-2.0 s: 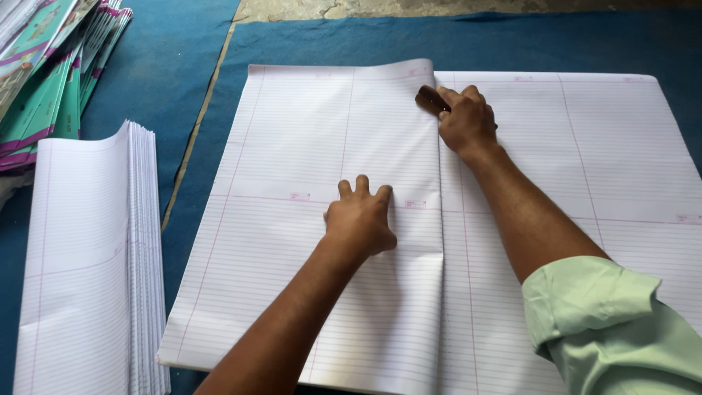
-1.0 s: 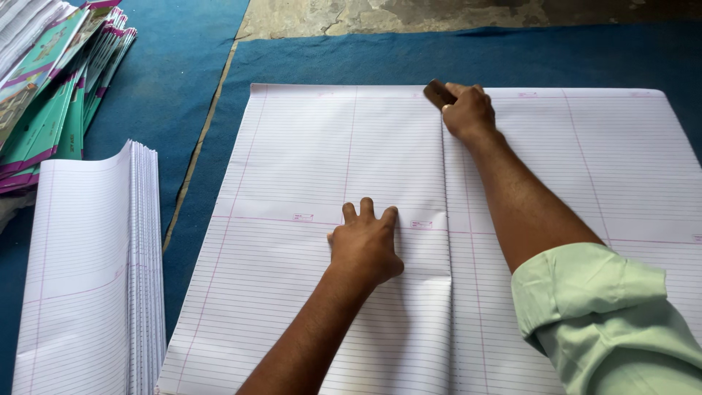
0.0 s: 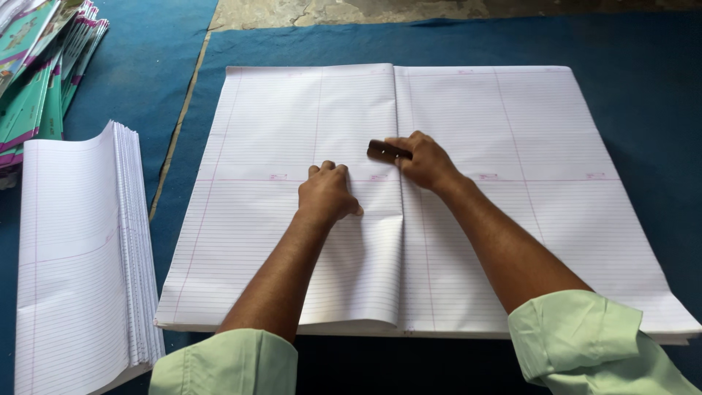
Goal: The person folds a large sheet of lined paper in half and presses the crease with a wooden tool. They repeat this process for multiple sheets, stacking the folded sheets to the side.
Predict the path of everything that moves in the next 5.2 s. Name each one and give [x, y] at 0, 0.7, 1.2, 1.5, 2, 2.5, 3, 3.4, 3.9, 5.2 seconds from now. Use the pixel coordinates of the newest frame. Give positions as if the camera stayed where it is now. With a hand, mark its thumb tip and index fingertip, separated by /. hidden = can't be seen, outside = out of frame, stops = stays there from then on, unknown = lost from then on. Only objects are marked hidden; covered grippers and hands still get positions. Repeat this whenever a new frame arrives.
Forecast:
brown wooden creasing tool: [395, 155] [405, 229] [416, 284] [417, 295] [426, 249] [504, 200] [512, 204] [519, 208] stops
large folded lined paper sheet: [302, 189] [300, 182] [300, 182] [300, 184] [299, 182] [297, 180] [302, 181] [302, 181] [305, 183] [352, 179]
left hand: [359, 217]/[342, 174] [362, 205]/[345, 170] [360, 204]/[342, 168] [358, 204]/[340, 166] [357, 203]/[338, 165] [357, 203]/[337, 164] [326, 207]/[305, 184] [316, 209]/[297, 190] [320, 207]/[300, 190] [264, 184]/[264, 184]
right hand: [395, 162]/[386, 139] [409, 229]/[387, 210] [421, 280]/[395, 270] [424, 288]/[396, 280] [427, 248]/[404, 231] [502, 194]/[499, 175] [470, 190]/[471, 169] [420, 190]/[430, 175] [395, 168]/[402, 181] [447, 142]/[433, 146]

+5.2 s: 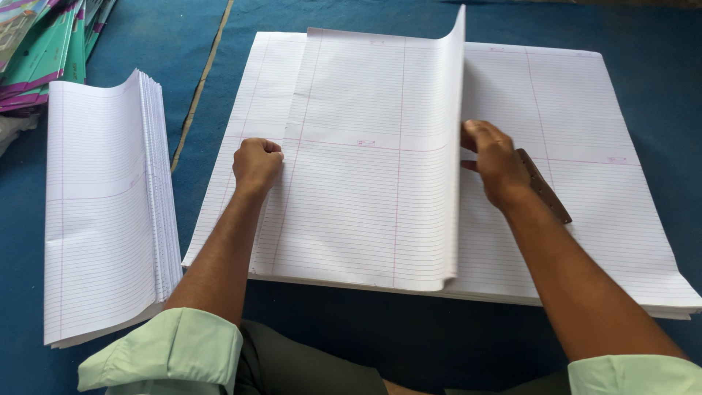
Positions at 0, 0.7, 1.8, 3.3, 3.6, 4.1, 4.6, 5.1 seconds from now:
large folded lined paper sheet: [371, 154] [363, 154] [349, 151] stops
left hand: [281, 153]/[280, 153] [292, 158]/[287, 151] [321, 160]/[297, 155] [298, 156]/[296, 153] [299, 156]/[297, 154] [297, 157]/[296, 154] [303, 151]/[296, 154] [298, 154]/[293, 148]
right hand: [470, 124]/[454, 128] [385, 174]/[408, 135] [358, 154]/[373, 129] [350, 164]/[377, 126] [351, 162]/[380, 126] [341, 172]/[375, 126] stops

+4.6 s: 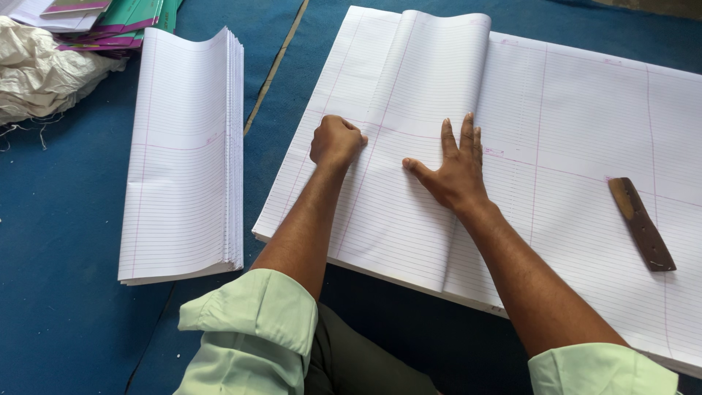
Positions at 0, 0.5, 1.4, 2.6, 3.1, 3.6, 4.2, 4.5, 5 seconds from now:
brown wooden creasing tool: [642, 224] [642, 224] [642, 224] [618, 221] [610, 218] [510, 172] [461, 181] [465, 164] [477, 108]
large folded lined paper sheet: [416, 143] [415, 142] [406, 147] [397, 143] [394, 142] [401, 142] [405, 147] [405, 148] [404, 160]
left hand: [368, 136]/[360, 137] [362, 138]/[358, 131] [402, 190]/[385, 145] [397, 187]/[390, 126] [394, 188]/[386, 126] [400, 188]/[390, 126] [399, 190]/[390, 118] [398, 194]/[386, 119] [398, 203]/[385, 125]
right hand: [402, 163]/[448, 121] [402, 164]/[446, 123] [396, 160]/[431, 125] [588, 195]/[621, 177] [578, 211]/[596, 196] [492, 179]/[484, 166] [448, 195]/[431, 165] [450, 177]/[438, 151] [464, 130]/[451, 103]

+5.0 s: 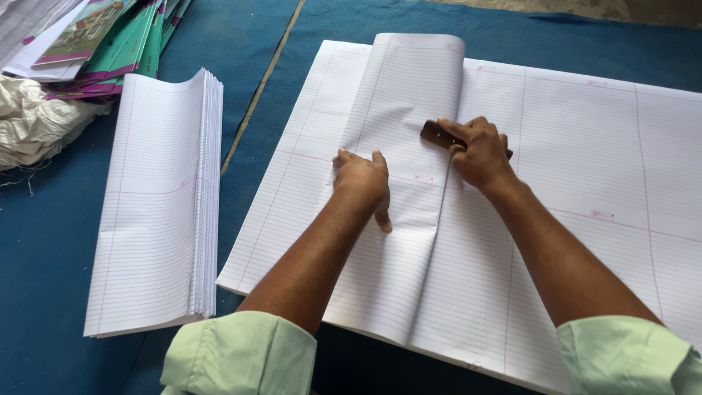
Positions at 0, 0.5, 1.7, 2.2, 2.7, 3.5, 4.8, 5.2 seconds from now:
brown wooden creasing tool: [456, 138] [467, 96] [473, 90] [462, 126] [453, 178] [442, 273] [628, 245] [665, 266]
large folded lined paper sheet: [395, 184] [395, 194] [398, 195] [395, 184] [393, 176] [392, 169] [384, 162] [377, 159]
left hand: [389, 230]/[374, 150] [388, 242]/[376, 157] [389, 242]/[378, 157] [389, 229]/[378, 149] [393, 215]/[370, 143] [397, 206]/[361, 145] [385, 201]/[377, 168] [400, 195]/[399, 195]
right hand: [455, 151]/[441, 124] [462, 105]/[453, 76] [469, 101]/[464, 69] [455, 136]/[445, 108] [448, 184]/[428, 154] [431, 267]/[404, 247] [592, 222]/[579, 190] [637, 245]/[634, 222]

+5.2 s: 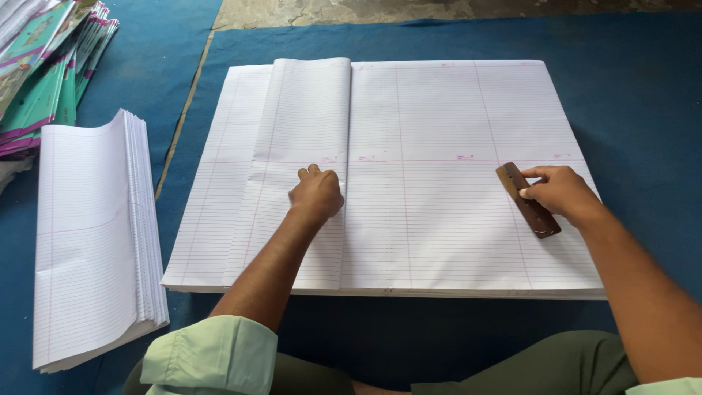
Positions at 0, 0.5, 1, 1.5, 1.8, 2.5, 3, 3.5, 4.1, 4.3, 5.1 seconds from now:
large folded lined paper sheet: [302, 169] [298, 168] [296, 167] [360, 151] [386, 133] [380, 171] [359, 168] [263, 150] [117, 186] [97, 206] [98, 233]
left hand: [328, 196]/[329, 197] [343, 184]/[326, 152] [327, 178]/[330, 178] [367, 140]/[371, 145] [370, 102]/[377, 100] [344, 184]/[345, 189] [330, 184]/[312, 176] [238, 168]/[233, 163] [109, 210]/[97, 207] [92, 228]/[89, 225] [94, 255]/[86, 249]
right hand: [523, 194]/[519, 177] [474, 183]/[478, 171] [421, 193]/[423, 180] [411, 184]/[418, 178] [424, 161]/[416, 182] [415, 189]/[418, 195] [385, 201]/[396, 183] [296, 185]/[313, 160] [174, 234]/[195, 202] [155, 255]/[177, 225] [155, 280]/[181, 250]

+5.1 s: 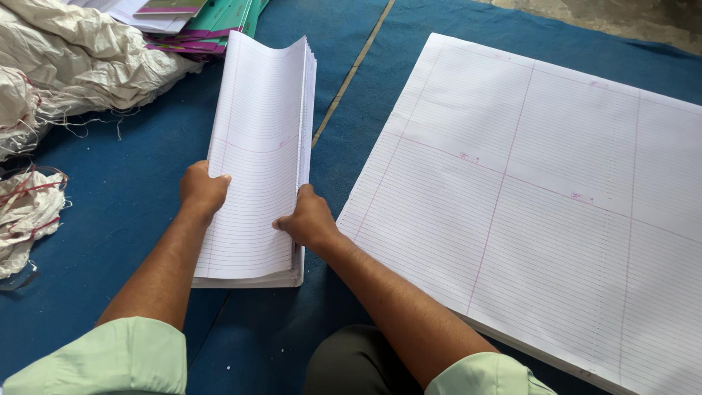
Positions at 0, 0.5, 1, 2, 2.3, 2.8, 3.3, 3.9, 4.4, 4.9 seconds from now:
left hand: [230, 174]/[223, 165] [227, 178]/[211, 173] [227, 172]/[208, 155] [492, 240]/[500, 231] [554, 278]/[558, 269] outside/[653, 353] outside outside outside outside
right hand: [275, 220]/[300, 199] [281, 217]/[290, 204] [286, 198]/[300, 174] [550, 215]/[556, 199] [652, 259]/[681, 239] [695, 310]/outside outside outside outside outside

